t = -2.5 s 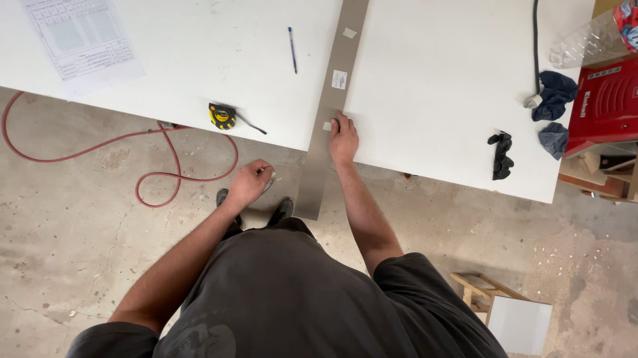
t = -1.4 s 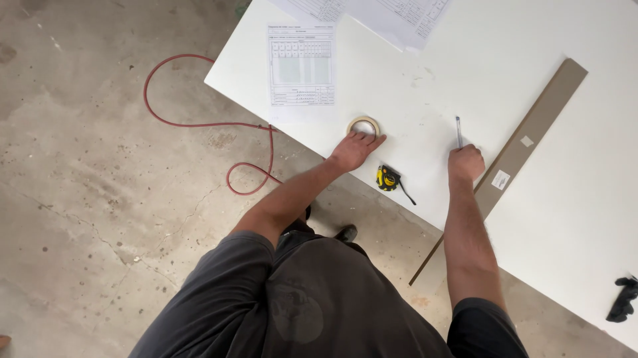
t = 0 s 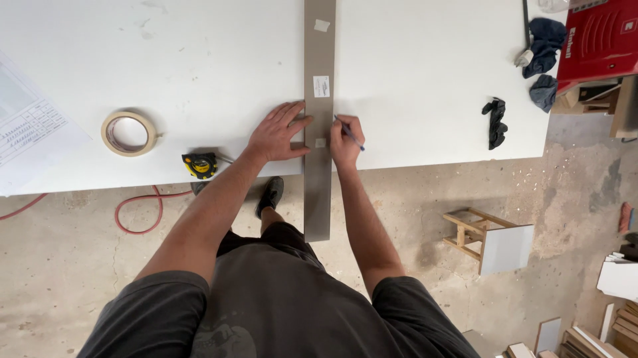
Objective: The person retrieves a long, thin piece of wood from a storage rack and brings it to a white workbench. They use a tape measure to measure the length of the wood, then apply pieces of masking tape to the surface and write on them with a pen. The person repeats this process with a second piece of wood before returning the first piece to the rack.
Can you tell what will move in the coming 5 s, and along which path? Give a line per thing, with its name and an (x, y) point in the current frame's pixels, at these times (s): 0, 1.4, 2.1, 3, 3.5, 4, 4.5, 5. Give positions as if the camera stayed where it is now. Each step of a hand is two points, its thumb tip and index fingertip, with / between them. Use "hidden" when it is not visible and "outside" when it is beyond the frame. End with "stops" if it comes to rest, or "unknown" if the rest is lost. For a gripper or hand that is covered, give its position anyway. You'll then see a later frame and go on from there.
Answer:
long taupe board with white labels: (320, 92) (320, 92) (320, 92) (320, 92) (320, 92) (320, 92) (309, 79) (419, 154)
blue ballpoint pen: (350, 134) (236, 174) (8, 152) outside (137, 146) (139, 133) (139, 133) hidden
left hand: (309, 151)/(312, 118) (181, 170)/(176, 157) (6, 157)/outside (1, 155)/outside outside (128, 193)/(126, 190) (278, 83)/(275, 83) (459, 186)/(452, 179)
right hand: (339, 120)/(337, 119) (229, 154)/(230, 151) (35, 142)/(31, 140) (24, 130)/(22, 128) (146, 149)/(168, 158) (323, 230)/(340, 247) (317, 215)/(308, 213) (356, 296)/(356, 292)

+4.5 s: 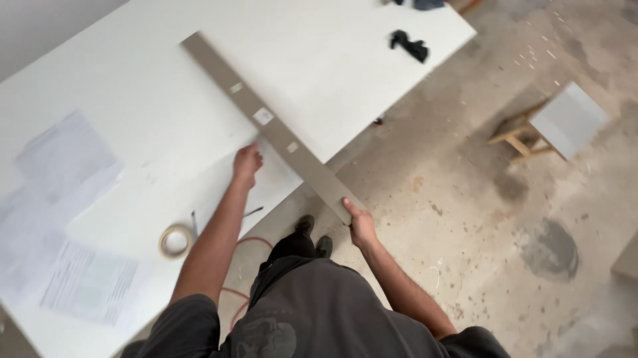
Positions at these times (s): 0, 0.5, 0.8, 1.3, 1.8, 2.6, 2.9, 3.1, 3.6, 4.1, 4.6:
long taupe board with white labels: (269, 124) (369, 101) (532, 181) outside outside outside outside outside outside outside hidden
left hand: (256, 143)/(257, 147) (392, 89)/(396, 93) (567, 176)/(543, 183) outside outside outside outside outside outside outside outside
right hand: (343, 199)/(342, 206) (425, 234)/(426, 234) (483, 312)/(482, 319) outside outside outside outside outside outside outside outside

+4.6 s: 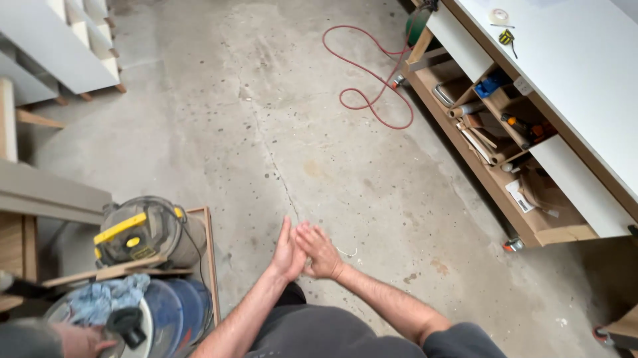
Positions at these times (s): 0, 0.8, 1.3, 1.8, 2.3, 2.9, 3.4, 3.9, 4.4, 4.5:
yellow and black tape measure: (506, 38) (506, 38) (503, 42) outside outside outside outside outside outside outside
left hand: (285, 216)/(308, 221) (362, 50)/(360, 58) outside/(336, 2) outside outside outside outside outside outside outside
right hand: (292, 265)/(291, 236) (454, 70)/(461, 67) (493, 43)/(506, 40) unknown

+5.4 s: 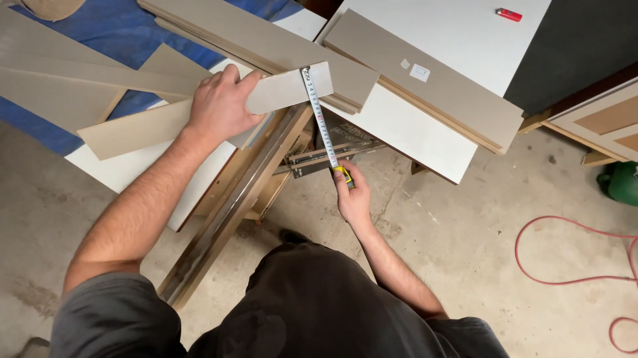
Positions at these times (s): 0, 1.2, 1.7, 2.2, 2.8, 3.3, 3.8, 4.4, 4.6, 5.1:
yellow and black tape measure: (343, 177) (297, 165) (375, 116) (383, 113) (382, 108) (483, 112) (519, 122) (515, 124) (518, 137) (393, 200)
short narrow taupe strip: (204, 111) (86, 80) stops
stack of wide taupe boards: (264, 42) (264, 42) (264, 42) (254, 64) (263, 63) (368, 42) (375, 64) (374, 72) stops
left hand: (265, 115)/(256, 74) (116, 98)/(122, 68) (170, 23)/(173, 36) (214, 28)/(208, 52) (211, 15)/(200, 34) outside/(308, 2) (347, 20)/(343, 26) (332, 52)/(314, 59) (258, 82)/(273, 58) (269, 75)/(301, 51)
right hand: (338, 171)/(336, 163) (295, 159)/(292, 157) (383, 103)/(379, 101) (389, 98)/(381, 98) (388, 93)/(382, 93) (497, 97)/(490, 94) (532, 105)/(518, 105) (526, 110)/(516, 109) (530, 127)/(524, 123) (406, 190)/(404, 186)

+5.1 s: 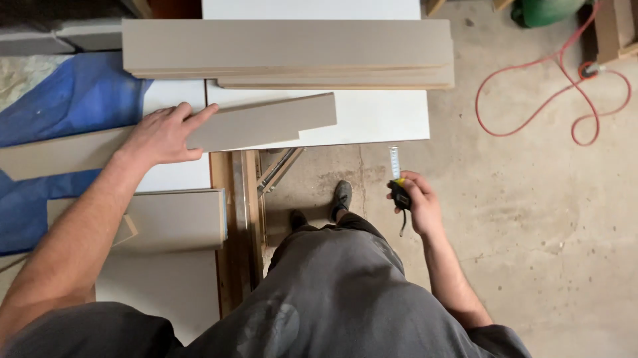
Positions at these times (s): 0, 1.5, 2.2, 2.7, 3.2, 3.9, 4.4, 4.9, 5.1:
yellow and black tape measure: (400, 194) outside outside outside (569, 197) (486, 84) (480, 103) (468, 175) (496, 207)
long narrow taupe strip: (167, 136) outside outside (545, 302) (413, 262) (310, 46) (316, 38) stops
narrow taupe strip with taped end: (164, 155) (164, 155) (164, 155) (164, 155) (164, 155) (164, 155) (164, 155) (177, 150) (254, 140)
left hand: (201, 153)/(215, 106) outside outside (583, 289)/(564, 258) (464, 264)/(464, 221) (336, 68)/(358, 26) (244, 138)/(235, 103) (187, 174)/(190, 128) (284, 166)/(294, 110)
right hand: (406, 179)/(400, 174) outside outside outside/(626, 199) (571, 186)/(553, 183) (486, 70)/(476, 70) (489, 88)/(483, 82) (478, 164)/(469, 157) (508, 196)/(499, 187)

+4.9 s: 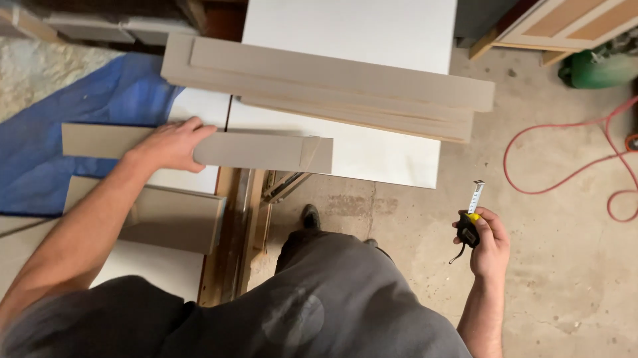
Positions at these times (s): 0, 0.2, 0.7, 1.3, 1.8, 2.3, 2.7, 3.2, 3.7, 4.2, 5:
yellow and black tape measure: (469, 229) (501, 273) outside outside outside outside outside outside outside outside outside
narrow taupe strip with taped end: (199, 147) (271, 155) (539, 292) outside outside outside outside outside outside outside outside
left hand: (203, 170)/(216, 130) (290, 183)/(309, 133) (520, 303)/(554, 271) outside outside outside outside outside outside outside outside
right hand: (480, 221)/(473, 211) (506, 260)/(499, 248) (591, 334)/(592, 327) outside outside outside outside outside outside outside outside

